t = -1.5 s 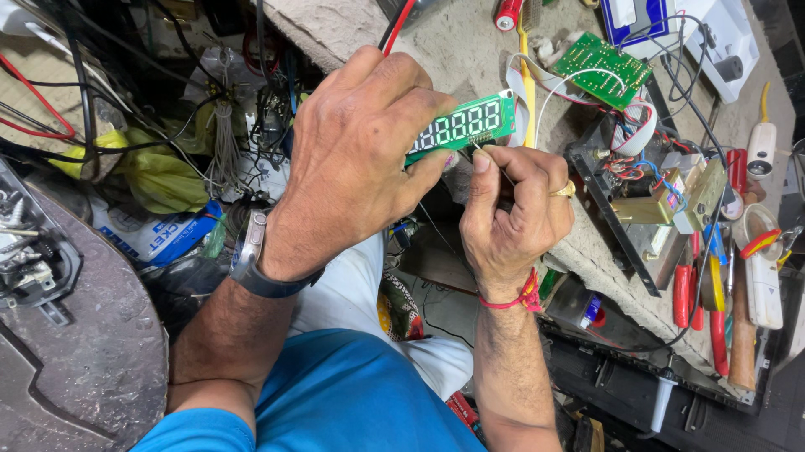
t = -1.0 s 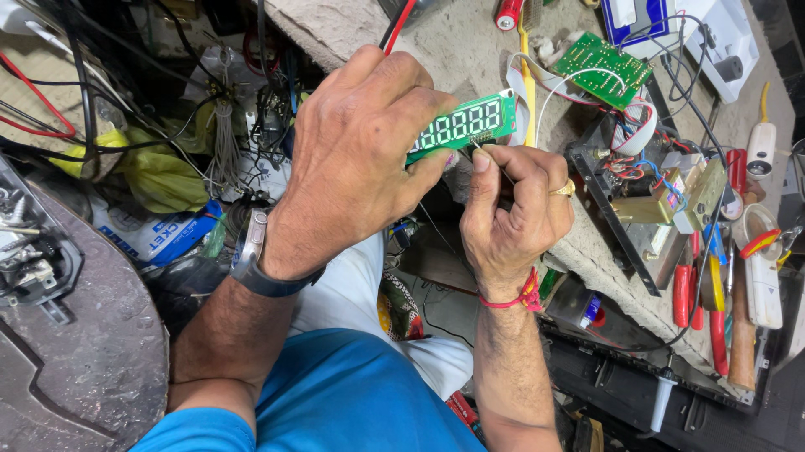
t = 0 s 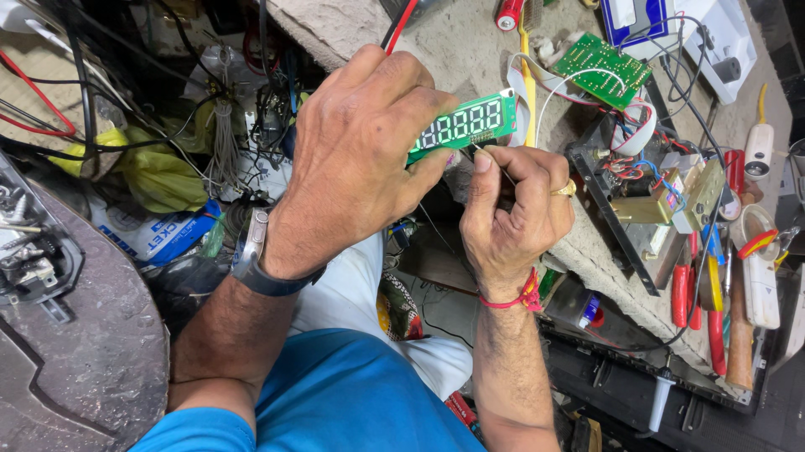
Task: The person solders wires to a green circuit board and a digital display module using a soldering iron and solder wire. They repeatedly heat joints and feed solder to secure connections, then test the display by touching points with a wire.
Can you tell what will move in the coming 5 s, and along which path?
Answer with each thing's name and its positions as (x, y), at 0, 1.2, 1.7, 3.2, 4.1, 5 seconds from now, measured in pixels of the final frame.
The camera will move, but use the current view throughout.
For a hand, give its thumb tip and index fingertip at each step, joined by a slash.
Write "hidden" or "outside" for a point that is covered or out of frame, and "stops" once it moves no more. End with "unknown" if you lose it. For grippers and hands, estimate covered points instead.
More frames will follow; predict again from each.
green seven-segment display module: (458, 127) (457, 128) (457, 128) (452, 129) (474, 139) (474, 139)
green circuit board: (601, 70) (601, 70) (601, 70) (601, 70) (601, 70) (612, 124)
thin white wire: (542, 110) (542, 110) (543, 111) (555, 109) (599, 156) (536, 172)
left hand: (447, 160)/(447, 107) (446, 158)/(450, 107) (446, 158)/(450, 106) (448, 155)/(457, 106) (699, 81)/(725, 0) (584, 97)/(603, 86)
right hand: (483, 150)/(496, 155) (486, 152)/(498, 157) (489, 151)/(502, 157) (506, 171)/(520, 173) (587, 275)/(610, 273) (482, 272)/(503, 242)

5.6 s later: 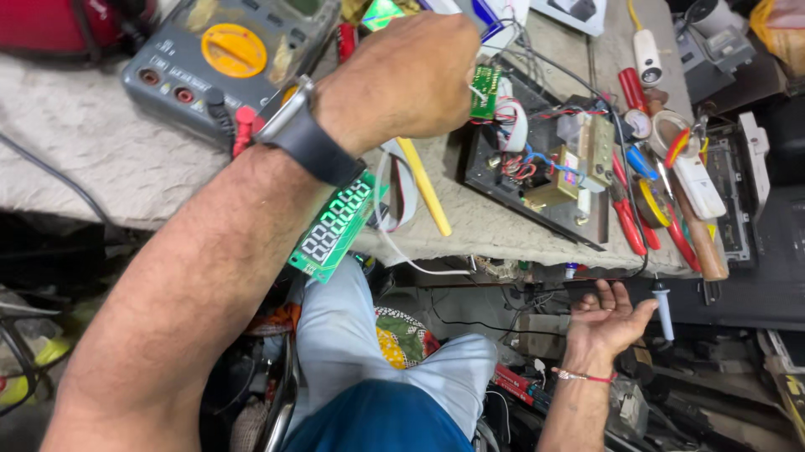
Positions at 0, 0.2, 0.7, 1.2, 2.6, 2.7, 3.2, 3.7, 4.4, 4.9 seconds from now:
green circuit board: (478, 92) (486, 81) (480, 82) (496, 90) (488, 106) stops
thin white wire: (382, 226) (339, 208) (324, 190) (320, 194) (313, 239) (313, 239) (319, 246) (321, 252) (322, 251) (318, 244)
grey-handled soldering iron: (663, 304) (663, 304) (669, 302) (803, 325) (656, 135) (655, 135) (641, 149) (607, 188) (580, 201) (702, 248)
left hand: (449, 84)/(445, 77) (481, 89)/(457, 80) (486, 96)/(461, 90) (484, 113)/(469, 107) (462, 104)/(455, 106) (463, 104)/(456, 106) (471, 96)/(462, 99) (461, 103)/(461, 93) (461, 115)/(463, 95) (463, 106)/(461, 101)
right hand: (661, 307)/(614, 283) (674, 313)/(621, 296) (699, 310)/(668, 303) (786, 401)/(762, 395) (686, 154)/(703, 164) (684, 154)/(702, 161) (675, 166)/(694, 174) (627, 216)/(673, 204) (599, 251)/(638, 236) (749, 299)/(715, 278)

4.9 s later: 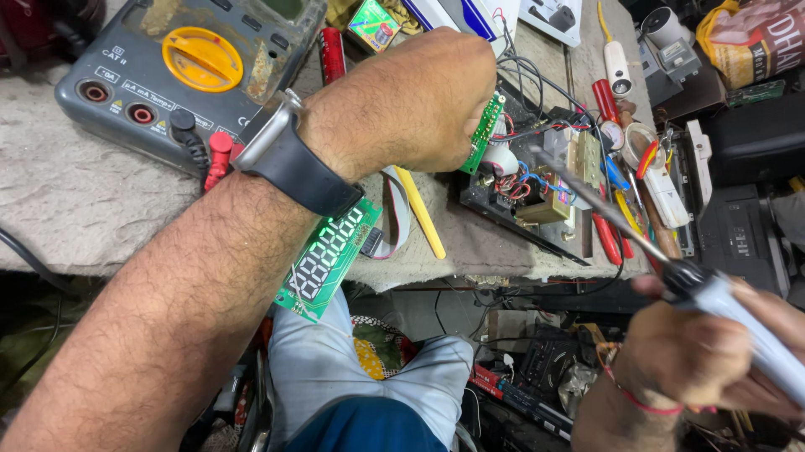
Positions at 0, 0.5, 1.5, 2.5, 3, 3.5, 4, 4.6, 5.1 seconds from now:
green circuit board: (482, 132) (470, 132) (468, 134) (468, 135) (464, 129) (407, 81) stops
thin white wire: (296, 276) (297, 264) (305, 253) (300, 253) (321, 227) (418, 277) (527, 332) (603, 262) (604, 237)
grey-handled soldering iron: (704, 291) (728, 326) (681, 305) (662, 269) (701, 222) (624, 282) (678, 342) (722, 274) (767, 280)
left hand: (450, 125)/(447, 120) (462, 138)/(457, 127) (460, 116)/(458, 116) (459, 118)/(455, 118) (498, 125)/(490, 106) unknown
right hand: (736, 328)/(698, 300) (760, 366)/(729, 326) (720, 313)/(712, 294) (684, 296)/(716, 273) (615, 243)/(707, 235) (389, 278)/(553, 260) (460, 281)/(584, 321) (559, 257)/(632, 254) (586, 248)/(700, 281)

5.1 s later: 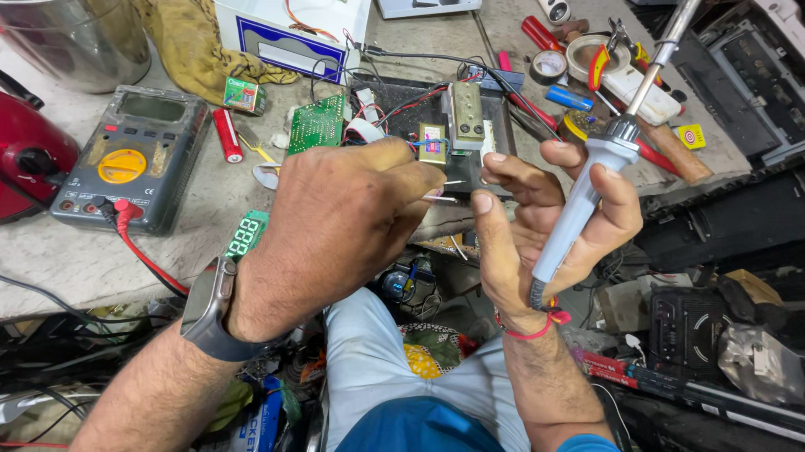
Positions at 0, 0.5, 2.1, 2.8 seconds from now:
thin white wire: (447, 183) (459, 159) hidden (317, 340)
grey-handled soldering iron: (611, 153) (597, 149) (726, 263) (451, 342)
left hand: (425, 206)/(424, 189) (444, 181)/(431, 164) unknown
right hand: (482, 198)/(590, 183) (483, 175)/(577, 170) (731, 246)/(697, 242) (351, 338)/(376, 291)

